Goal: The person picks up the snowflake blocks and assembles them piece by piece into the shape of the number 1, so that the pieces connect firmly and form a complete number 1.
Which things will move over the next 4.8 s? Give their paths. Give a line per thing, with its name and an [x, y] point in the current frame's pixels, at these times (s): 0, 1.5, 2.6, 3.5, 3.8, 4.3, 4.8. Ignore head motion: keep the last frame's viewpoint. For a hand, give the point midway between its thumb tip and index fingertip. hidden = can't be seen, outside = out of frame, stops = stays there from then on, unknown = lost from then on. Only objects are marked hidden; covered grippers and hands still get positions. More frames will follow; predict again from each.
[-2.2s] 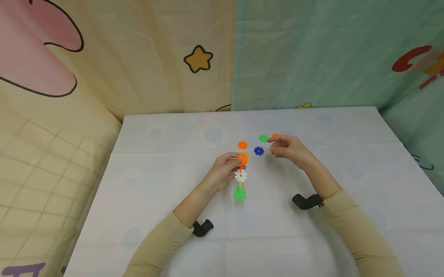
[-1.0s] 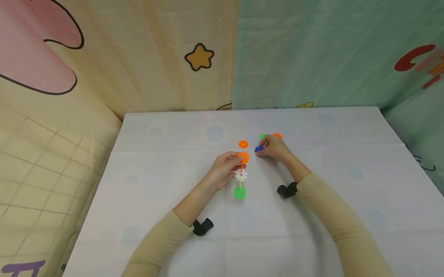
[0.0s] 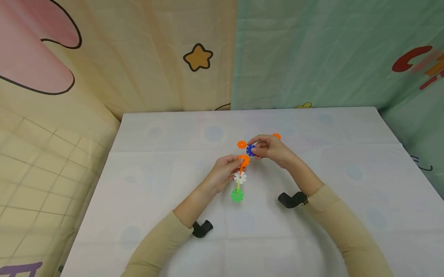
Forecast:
multicolored snowflake block chain: [240, 178] [242, 185] [240, 186] [243, 180] [244, 180] [248, 179] [250, 179]
blue snowflake block: [251, 150] [254, 157] [249, 159] [251, 154] stops
left hand: [243, 161] [250, 169] [246, 169] [249, 160] [249, 156] [251, 153] [253, 153]
right hand: [249, 148] [254, 156] [249, 158] [250, 152] stops

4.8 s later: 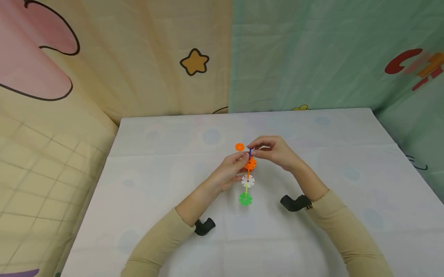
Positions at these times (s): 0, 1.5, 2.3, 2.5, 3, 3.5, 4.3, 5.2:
multicolored snowflake block chain: [248, 181] [236, 174] [237, 177] [237, 178] [238, 181] [238, 183] [237, 185] [233, 184]
blue snowflake block: [250, 154] [235, 147] [238, 150] [239, 150] [242, 153] [243, 155] stops
orange snowflake block: hidden [272, 139] [270, 141] [270, 141] [259, 139] [247, 144] [248, 149] [245, 150]
left hand: [250, 155] [237, 148] [240, 150] [240, 151] [243, 153] [244, 156] stops
right hand: [249, 151] [272, 138] [271, 138] [270, 137] [258, 137] [246, 142] [246, 147] [245, 150]

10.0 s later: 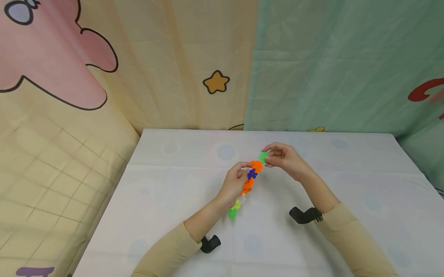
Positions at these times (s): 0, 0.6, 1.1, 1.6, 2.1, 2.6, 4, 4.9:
multicolored snowflake block chain: [241, 199] [240, 200] [240, 205] [238, 208] [238, 209] [237, 209] [251, 217] [243, 215]
blue snowflake block: [252, 174] [253, 176] [252, 181] [251, 185] [250, 185] [251, 186] [256, 187] [248, 186]
orange snowflake block: [257, 167] [258, 168] [258, 173] [258, 178] [257, 178] [257, 179] [259, 178] [251, 176]
green snowflake block: [264, 158] [263, 160] [260, 164] [259, 170] [259, 170] [260, 170] [258, 168] [251, 166]
left hand: [250, 170] [252, 169] [253, 173] [255, 177] [254, 177] [255, 178] [257, 176] [251, 173]
right hand: [263, 156] [261, 157] [259, 162] [259, 170] [259, 170] [260, 170] [256, 167] [255, 160]

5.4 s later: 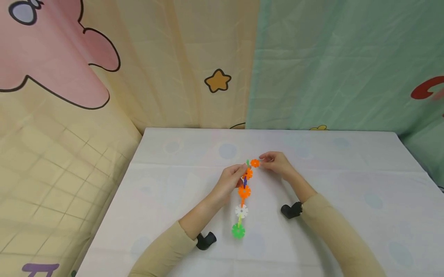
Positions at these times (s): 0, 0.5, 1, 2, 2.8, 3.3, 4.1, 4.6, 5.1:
multicolored snowflake block chain: [241, 212] [240, 211] [239, 211] [237, 212] [234, 214] [232, 212] [243, 207] [243, 201] [248, 198]
blue snowflake block: [245, 183] [244, 183] [243, 182] [244, 184] [244, 187] [241, 184] [244, 179] [243, 174] [246, 171]
orange snowflake block: [248, 174] [248, 174] [247, 174] [248, 176] [248, 178] [246, 176] [246, 170] [244, 165] [246, 162]
green snowflake block: [248, 164] [248, 163] [246, 163] [248, 166] [250, 169] [246, 167] [246, 162] [243, 157] [244, 155]
orange snowflake block: [255, 163] [254, 162] [258, 163] [251, 158] [250, 161] [247, 160] [244, 154] [240, 150] [241, 149]
left hand: [247, 171] [247, 170] [246, 171] [249, 170] [249, 173] [246, 171] [242, 161] [239, 156] [239, 155]
right hand: [259, 162] [254, 163] [257, 163] [250, 156] [248, 160] [245, 157] [253, 158] [251, 183] [250, 185]

